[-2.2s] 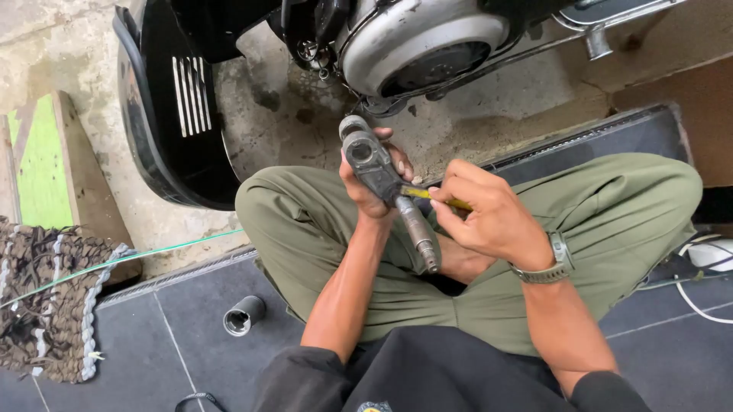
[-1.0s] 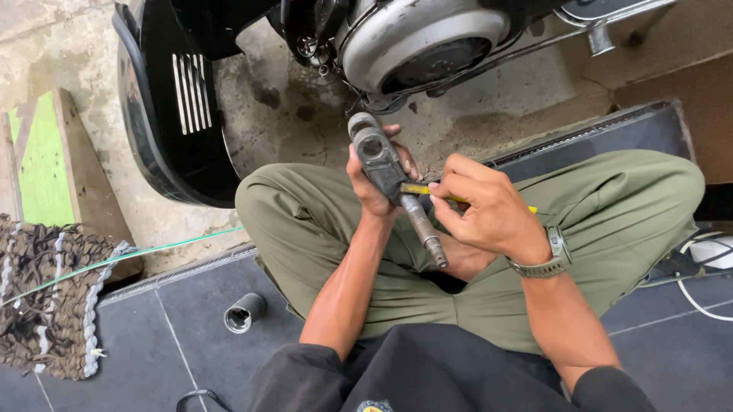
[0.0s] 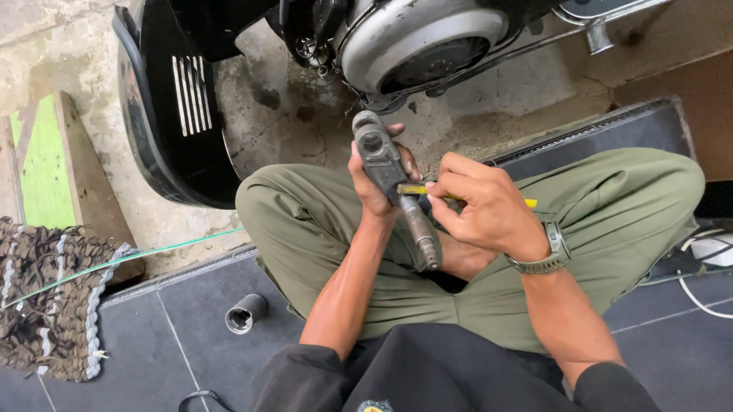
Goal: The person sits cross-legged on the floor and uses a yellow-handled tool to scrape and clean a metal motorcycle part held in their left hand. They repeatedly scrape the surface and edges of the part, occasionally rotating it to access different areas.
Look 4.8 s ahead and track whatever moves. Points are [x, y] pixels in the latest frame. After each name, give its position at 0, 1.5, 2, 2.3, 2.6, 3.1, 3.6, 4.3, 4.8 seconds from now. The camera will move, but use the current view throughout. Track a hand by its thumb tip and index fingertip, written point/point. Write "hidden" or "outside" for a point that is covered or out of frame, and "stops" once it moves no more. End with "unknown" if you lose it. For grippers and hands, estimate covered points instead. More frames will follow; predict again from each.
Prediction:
gray metal link arm with axle shaft: [392, 180] [391, 157] [390, 152] [407, 149] [414, 154] stops
yellow-handled scraping tool: [460, 196] [460, 193] [475, 183] [477, 158] [475, 164] [475, 153] [462, 167] [474, 154] [469, 156]
left hand: [351, 148]/[401, 124] [362, 133]/[405, 123] [360, 122]/[408, 118] [382, 117]/[433, 127] [395, 124]/[436, 138] [400, 122]/[438, 142] [402, 126]/[439, 147] [400, 124]/[435, 142] [397, 122]/[435, 140]
right hand: [432, 192]/[438, 202] [439, 184]/[447, 196] [451, 181]/[454, 183] [440, 175]/[449, 182] [443, 178]/[447, 192] [460, 166]/[460, 183] [447, 179]/[444, 198] [461, 164]/[459, 182] [457, 169]/[451, 182]

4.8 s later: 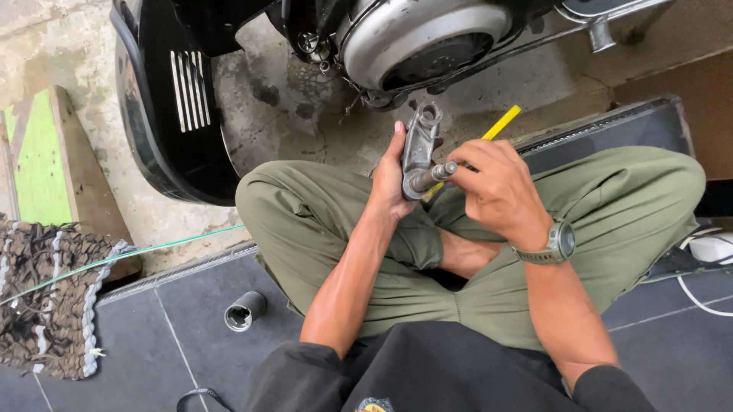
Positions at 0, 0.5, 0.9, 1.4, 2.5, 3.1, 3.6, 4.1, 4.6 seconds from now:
yellow-handled scraping tool: [472, 153] [472, 154] [467, 159] [503, 140] [469, 157] [471, 157] [477, 149] [519, 131] [482, 150]
right hand: [460, 167]/[453, 180] [458, 172]/[454, 183] [450, 178]/[447, 188] [478, 157]/[474, 162] [447, 176]/[452, 192] [450, 173]/[457, 193] [459, 163]/[462, 182] [489, 147]/[487, 159] [456, 170]/[457, 189]

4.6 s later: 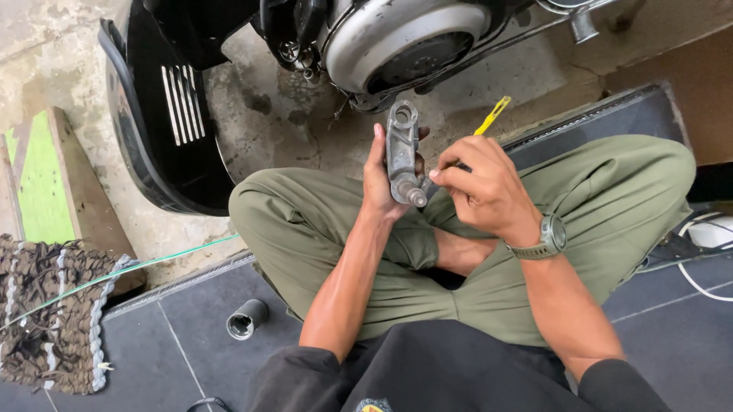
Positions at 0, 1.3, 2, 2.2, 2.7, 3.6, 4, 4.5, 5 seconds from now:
gray metal link arm with axle shaft: [402, 154] [388, 152] [385, 153] [386, 153] [389, 153] [391, 156] [391, 159] [392, 163] [381, 178]
yellow-handled scraping tool: [467, 148] [453, 160] [459, 156] [457, 159] [458, 158] [460, 151] [458, 150] [460, 149] [456, 193]
left hand: [373, 125]/[425, 127] [358, 131]/[404, 127] [350, 129]/[395, 124] [350, 129]/[395, 125] [356, 127]/[404, 124] [358, 127]/[408, 121] [360, 128]/[408, 121] [360, 132]/[407, 120] [338, 145]/[388, 116]
right hand: [443, 168]/[445, 187] [433, 176]/[441, 192] [436, 169]/[442, 184] [434, 177]/[440, 189] [434, 178]/[441, 191] [440, 170]/[442, 188] [441, 165]/[445, 186] [438, 170]/[442, 187] [436, 184]/[435, 191]

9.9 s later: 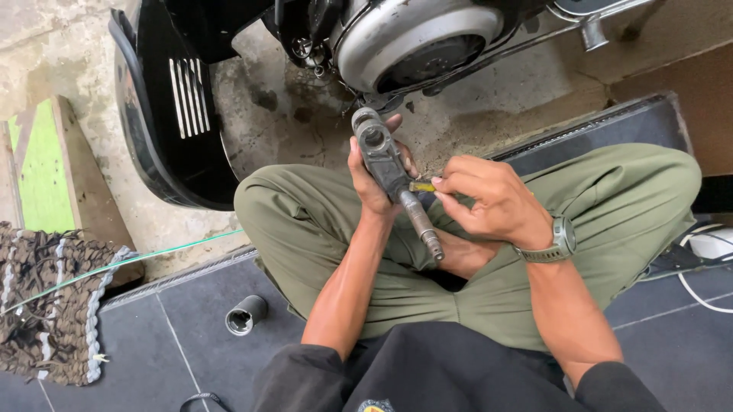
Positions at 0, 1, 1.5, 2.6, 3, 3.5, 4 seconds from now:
gray metal link arm with axle shaft: [393, 177] [412, 171] [416, 171] [400, 171] [410, 172] stops
yellow-handled scraping tool: [456, 192] [470, 172] [469, 171] [472, 177] [473, 171] [474, 165] [469, 166]
left hand: [350, 144]/[397, 116] [380, 133]/[408, 150] [391, 133]/[415, 149] [364, 128]/[417, 114] [375, 136]/[407, 136] [377, 130]/[410, 139] [377, 129]/[410, 132]
right hand: [437, 190]/[447, 198] [436, 180]/[445, 188] [430, 182]/[442, 189] [446, 180]/[445, 175] [444, 180]/[443, 180] [444, 175]/[444, 176] [438, 177]/[438, 179]

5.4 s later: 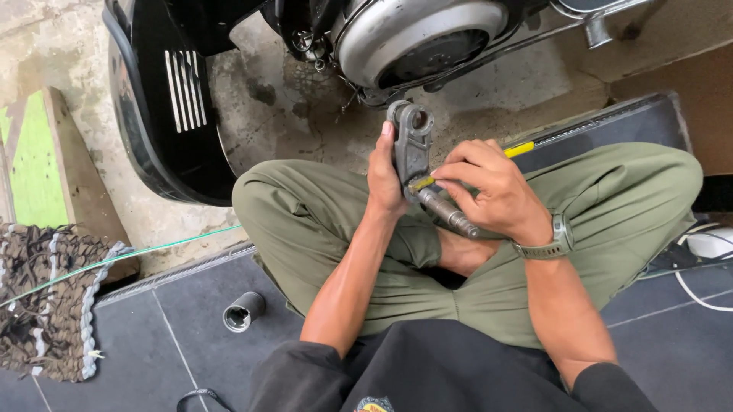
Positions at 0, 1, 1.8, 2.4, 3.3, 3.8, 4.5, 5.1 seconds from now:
left hand: [388, 125]/[417, 141] [391, 126]/[417, 144] [385, 123]/[415, 145] [395, 119]/[420, 147] [403, 127]/[420, 157] [402, 122]/[420, 154] [400, 127]/[417, 157] [393, 130]/[415, 155]

